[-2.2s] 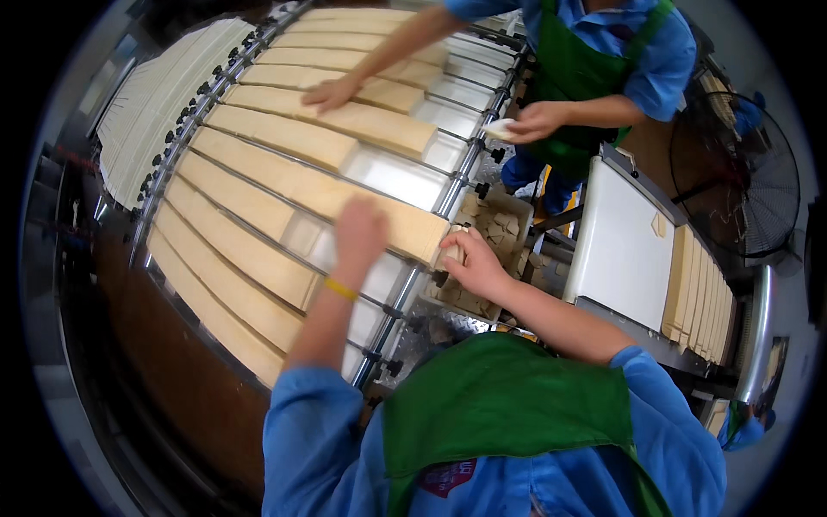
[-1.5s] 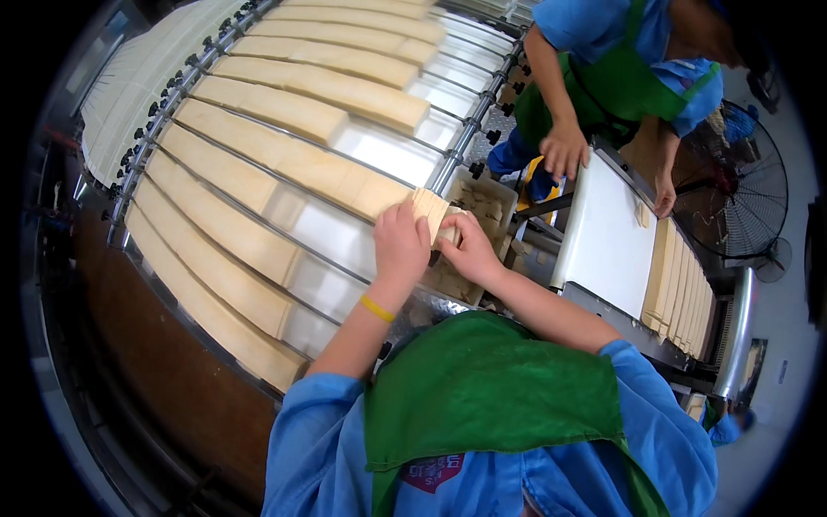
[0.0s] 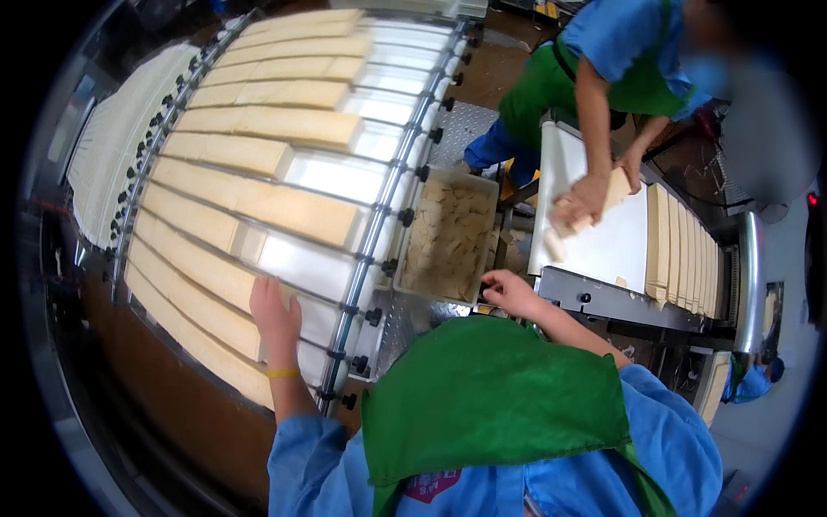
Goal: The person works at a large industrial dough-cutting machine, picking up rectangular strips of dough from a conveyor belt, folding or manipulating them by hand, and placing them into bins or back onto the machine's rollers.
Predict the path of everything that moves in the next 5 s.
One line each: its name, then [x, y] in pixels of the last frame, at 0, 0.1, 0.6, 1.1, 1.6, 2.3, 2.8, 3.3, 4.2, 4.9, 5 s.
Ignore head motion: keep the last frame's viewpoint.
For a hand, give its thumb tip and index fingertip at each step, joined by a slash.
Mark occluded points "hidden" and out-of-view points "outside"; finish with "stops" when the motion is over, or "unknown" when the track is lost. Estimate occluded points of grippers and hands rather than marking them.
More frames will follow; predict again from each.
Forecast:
long sliced dough loaf: [655, 242] [655, 242] [655, 242] [655, 242] [655, 242] [658, 226] [640, 208] [589, 231] [326, 275] [259, 244] [260, 246]
small dough end piece: hidden hidden hidden hidden hidden hidden hidden hidden [409, 297] [353, 277] [360, 280]
left hand: [291, 296]/[279, 277] [305, 286]/[294, 270] [459, 281]/[455, 275] [502, 296]/[503, 281] [517, 282]/[514, 270] [633, 201]/[633, 188] [609, 189]/[602, 160] [525, 214]/[497, 202] [257, 228]/[256, 237] [341, 282]/[326, 260] [338, 282]/[325, 261]
right hand: [485, 294]/[484, 279] [490, 301]/[489, 289] [547, 298]/[544, 292] [590, 296]/[586, 294] [623, 290]/[628, 289] [616, 292]/[626, 289] [610, 285]/[618, 274] [593, 275]/[600, 242] [413, 301]/[402, 282] [355, 285]/[348, 276] [364, 286]/[357, 277]

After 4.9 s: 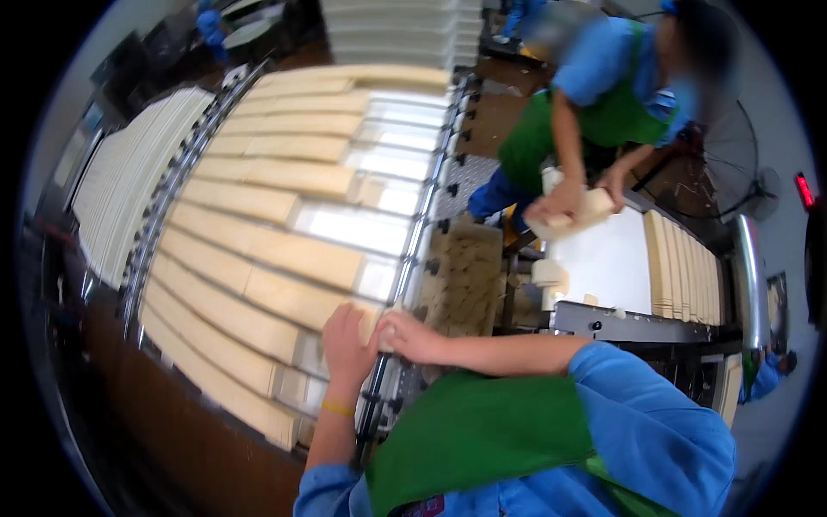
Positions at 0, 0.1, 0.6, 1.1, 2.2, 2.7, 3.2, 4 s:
long sliced dough loaf: [304, 300] [305, 301] [310, 303] [332, 291] stops
long sliced dough loaf: [655, 265] [655, 265] [655, 265] [655, 265] [655, 265] [626, 268] [600, 252] [497, 250]
small dough end piece: [386, 330] [393, 332] [464, 296] hidden hidden hidden hidden hidden
left hand: [376, 334]/[361, 314] [372, 335]/[360, 315] [366, 337]/[356, 318] [423, 326]/[417, 308] [595, 288]/[592, 281] [633, 228]/[632, 212] [596, 217]/[584, 196] [413, 210]/[397, 213]
right hand: [390, 337]/[382, 328] [398, 338]/[391, 329] [471, 334]/[468, 326] [511, 332]/[504, 327] [625, 312]/[633, 311] [628, 316]/[637, 311] [618, 310]/[624, 293] [563, 275]/[565, 247]

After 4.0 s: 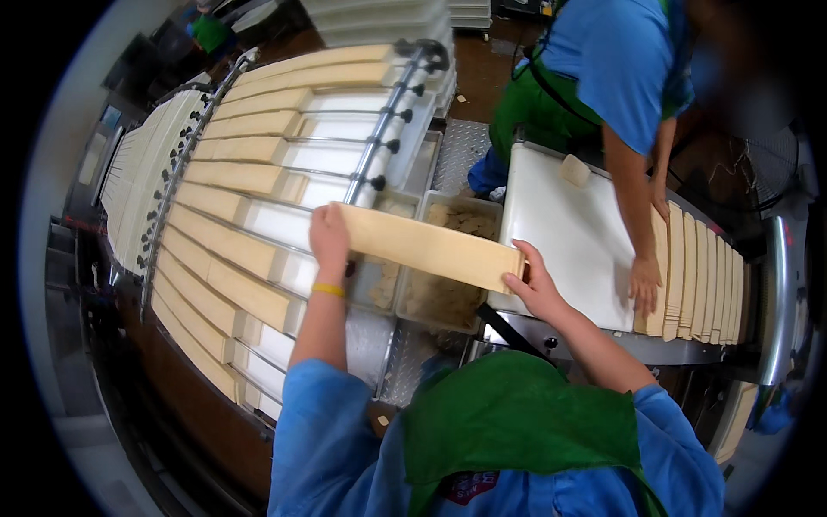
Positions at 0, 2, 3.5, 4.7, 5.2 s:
long sliced dough loaf: [426, 246] [254, 212] stops
long sliced dough loaf: [675, 271] [675, 271] [650, 253] [570, 265] [408, 306]
left hand: [339, 207]/[329, 208] [470, 295]/[470, 286] [577, 227]/[583, 213] [508, 235]/[480, 215] [326, 261]/[309, 259]
right hand: [506, 279]/[515, 243] [600, 331]/[601, 325] [607, 332]/[630, 328] [579, 314]/[593, 277] [497, 329]/[502, 291]

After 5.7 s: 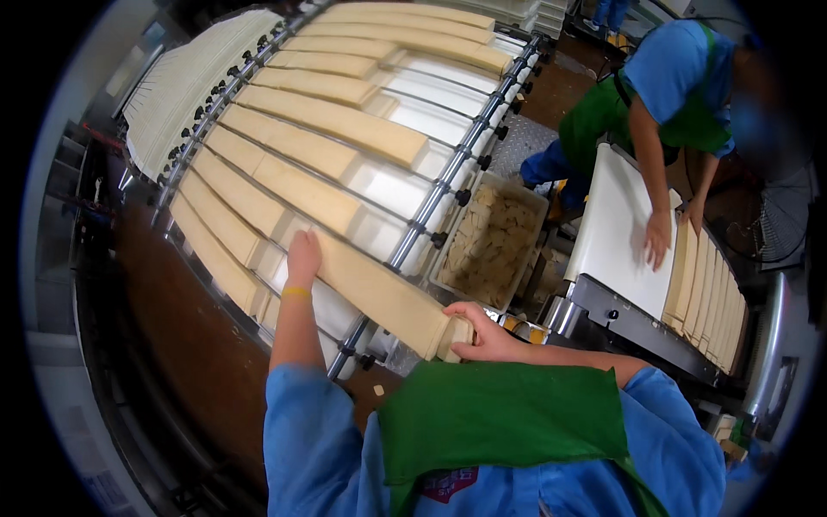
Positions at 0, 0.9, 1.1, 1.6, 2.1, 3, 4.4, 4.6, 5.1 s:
long sliced dough loaf: [381, 295] [339, 262] [310, 194] stops
long sliced dough loaf: [689, 278] [689, 278] [689, 278] [689, 278] [689, 278] [672, 271] [603, 246] [554, 239] [457, 215]
small dough end piece: [456, 336] [419, 306] [433, 283] hidden hidden hidden hidden hidden hidden
short stack of dough slices: hidden [386, 293] [389, 269] [358, 218] [330, 212] hidden hidden hidden hidden
left hand: [310, 230]/[307, 239] [402, 311]/[371, 279] [402, 282]/[371, 250] [374, 233]/[355, 215] [356, 219]/[347, 195] [653, 239]/[656, 231] [560, 207]/[529, 190] [462, 174]/[443, 174] [371, 172]/[365, 180]
right hand: [457, 346]/[448, 311] [416, 314]/[418, 287] [441, 292]/[446, 266] [536, 297]/[536, 289] [624, 321]/[626, 317] [643, 326]/[658, 331] [624, 294]/[640, 260] [592, 283]/[601, 253] [531, 255]/[529, 247]

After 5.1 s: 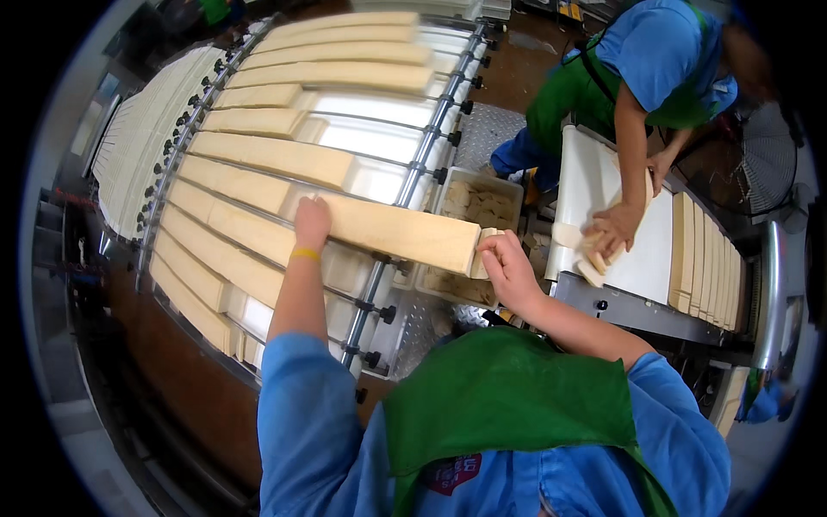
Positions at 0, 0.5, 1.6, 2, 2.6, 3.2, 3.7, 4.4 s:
long sliced dough loaf: [398, 231] [336, 225] [327, 166] [337, 162] [315, 161] [310, 155] [421, 167] hidden
small dough end piece: [486, 253] [441, 247] [495, 249] [530, 249] hidden hidden hidden hidden
left hand: [319, 199]/[315, 208] [396, 240]/[379, 225] [374, 190]/[349, 173] [382, 190]/[361, 169] [374, 191]/[376, 160] [360, 185]/[329, 166] [532, 152]/[532, 142] [672, 216]/[674, 199]
right hand: [483, 256]/[480, 248] [437, 255]/[438, 243] [496, 261]/[498, 244] [530, 262]/[538, 245] [539, 301]/[538, 292] [568, 313]/[563, 308] [655, 313]/[661, 314] [652, 308]/[662, 308]

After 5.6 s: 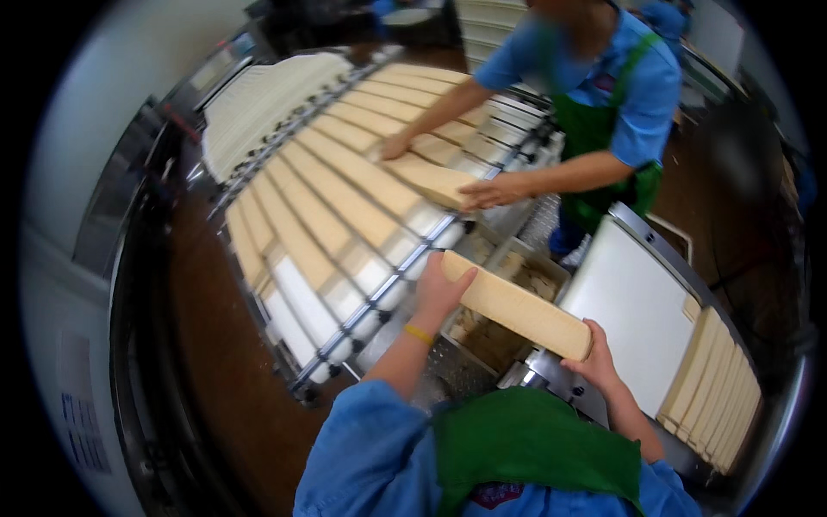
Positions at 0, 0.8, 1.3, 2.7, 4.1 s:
long sliced dough loaf: [517, 306] [336, 311] [316, 293] hidden hidden
long sliced dough loaf: [713, 403] [713, 403] [713, 403] [713, 403] [661, 352]
left hand: [476, 271]/[450, 258] [308, 261]/[310, 267] [294, 249]/[295, 252] [479, 311]/[481, 312] [672, 315]/[676, 282]
right hand: [566, 363]/[586, 324] [392, 368]/[389, 336] [367, 343]/[369, 336] [599, 394]/[601, 391] [638, 406]/[648, 404]

